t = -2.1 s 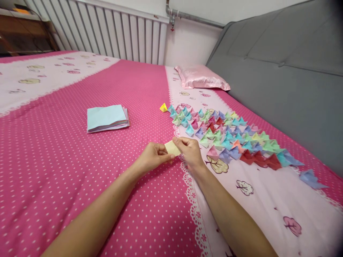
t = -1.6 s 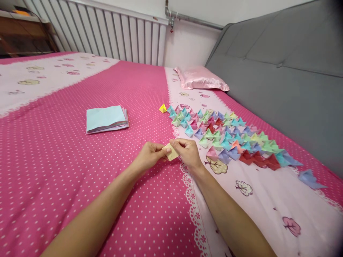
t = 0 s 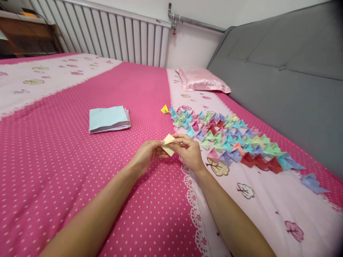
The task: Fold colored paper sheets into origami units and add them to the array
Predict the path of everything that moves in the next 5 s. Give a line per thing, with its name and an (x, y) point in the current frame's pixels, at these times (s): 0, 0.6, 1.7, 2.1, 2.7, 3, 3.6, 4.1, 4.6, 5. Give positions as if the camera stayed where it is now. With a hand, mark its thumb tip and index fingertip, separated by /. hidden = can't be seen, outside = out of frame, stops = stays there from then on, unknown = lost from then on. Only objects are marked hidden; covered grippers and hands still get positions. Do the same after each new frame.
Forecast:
pale yellow origami paper: (169, 144) (170, 145) (162, 148) (160, 150) (167, 136) (168, 136) (171, 138) (169, 140) (170, 142) (170, 147)
left hand: (165, 142)/(171, 145) (172, 144)/(175, 152) (168, 141)/(166, 148) (169, 142)/(166, 148) (169, 143)/(168, 146) (168, 142)/(168, 143) (168, 141)/(166, 139) (168, 142)/(164, 143) (171, 145)/(172, 139) (170, 147)/(174, 142)
right hand: (171, 144)/(170, 142) (173, 141)/(173, 142) (169, 150)/(172, 151) (165, 153)/(168, 153) (171, 144)/(175, 149) (170, 145)/(171, 145) (176, 140)/(175, 140) (172, 143)/(174, 145) (172, 142)/(172, 139) (173, 143)/(173, 144)

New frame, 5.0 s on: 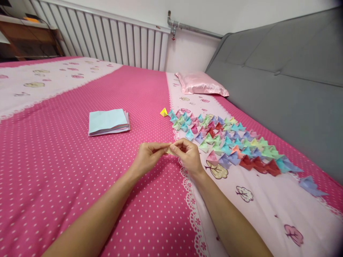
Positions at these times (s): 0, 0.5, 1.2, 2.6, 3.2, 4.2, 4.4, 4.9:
pale yellow origami paper: (169, 150) (172, 148) (165, 149) (170, 151) (165, 156) (179, 226) (179, 224) (176, 228)
left hand: (169, 150)/(173, 145) (172, 151)/(173, 142) (166, 149)/(173, 142) (176, 159)/(177, 156) (171, 166)/(170, 159) outside/(124, 237) outside/(128, 233) outside/(141, 223)
right hand: (172, 146)/(172, 147) (175, 143)/(176, 145) (170, 146)/(167, 148) (170, 148)/(172, 145) (170, 149)/(168, 153) (183, 220)/(179, 215) (184, 219)/(179, 215) (179, 221)/(175, 218)

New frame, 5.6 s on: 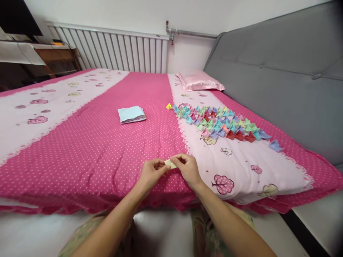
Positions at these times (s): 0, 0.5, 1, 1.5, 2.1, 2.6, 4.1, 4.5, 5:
left hand: (172, 166)/(169, 166) (173, 164)/(170, 166) (175, 167)/(170, 169) (172, 165)/(170, 169) (167, 163)/(167, 157) (166, 162)/(167, 159) (163, 163)/(164, 162) (165, 164)/(166, 160) (163, 163)/(164, 159)

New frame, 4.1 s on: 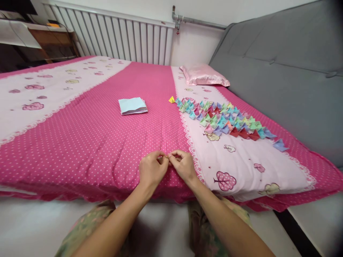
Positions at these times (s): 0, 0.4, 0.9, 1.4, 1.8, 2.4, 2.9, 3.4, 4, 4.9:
left hand: (164, 157)/(166, 156) (167, 158)/(168, 154) (165, 156)/(166, 153) (165, 155)/(166, 150) (160, 153)/(163, 146) (160, 153)/(164, 148) (164, 155)/(169, 148) (165, 155)/(171, 149) (170, 156)/(172, 151) (164, 161)/(164, 161)
right hand: (169, 155)/(167, 157) (169, 155)/(167, 158) (169, 153)/(167, 155) (171, 152)/(168, 153) (174, 153)/(170, 151) stops

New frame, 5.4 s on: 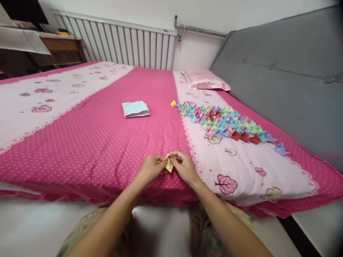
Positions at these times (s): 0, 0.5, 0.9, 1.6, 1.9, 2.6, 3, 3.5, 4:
pale yellow origami paper: (168, 164) (170, 166) (168, 165) (167, 165) (167, 165) (168, 162) (167, 164) (166, 164) (164, 159)
left hand: (169, 162)/(167, 166) (169, 164)/(167, 167) (168, 160)/(167, 162) (167, 161)/(166, 164) (166, 161)/(166, 163) (168, 163)/(169, 161) (168, 164)/(167, 162) (167, 164)/(167, 163) (164, 159)/(162, 158)

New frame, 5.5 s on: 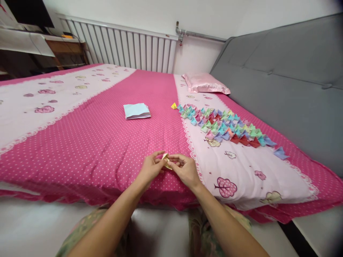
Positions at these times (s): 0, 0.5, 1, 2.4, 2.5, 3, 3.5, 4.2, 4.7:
left hand: (169, 160)/(166, 152) (167, 159)/(167, 152) (167, 162)/(171, 159) (167, 159)/(167, 150) (169, 160)/(172, 156) (167, 161)/(170, 158) (168, 161)/(171, 159) (169, 161)/(172, 161) (162, 160)/(163, 161)
right hand: (168, 162)/(167, 157) (168, 164)/(166, 159) (169, 164)/(166, 159) (172, 160)/(171, 157) (174, 161)/(172, 157) (172, 162)/(172, 154) (174, 162)/(173, 154) (174, 161)/(172, 153) (176, 165)/(170, 154)

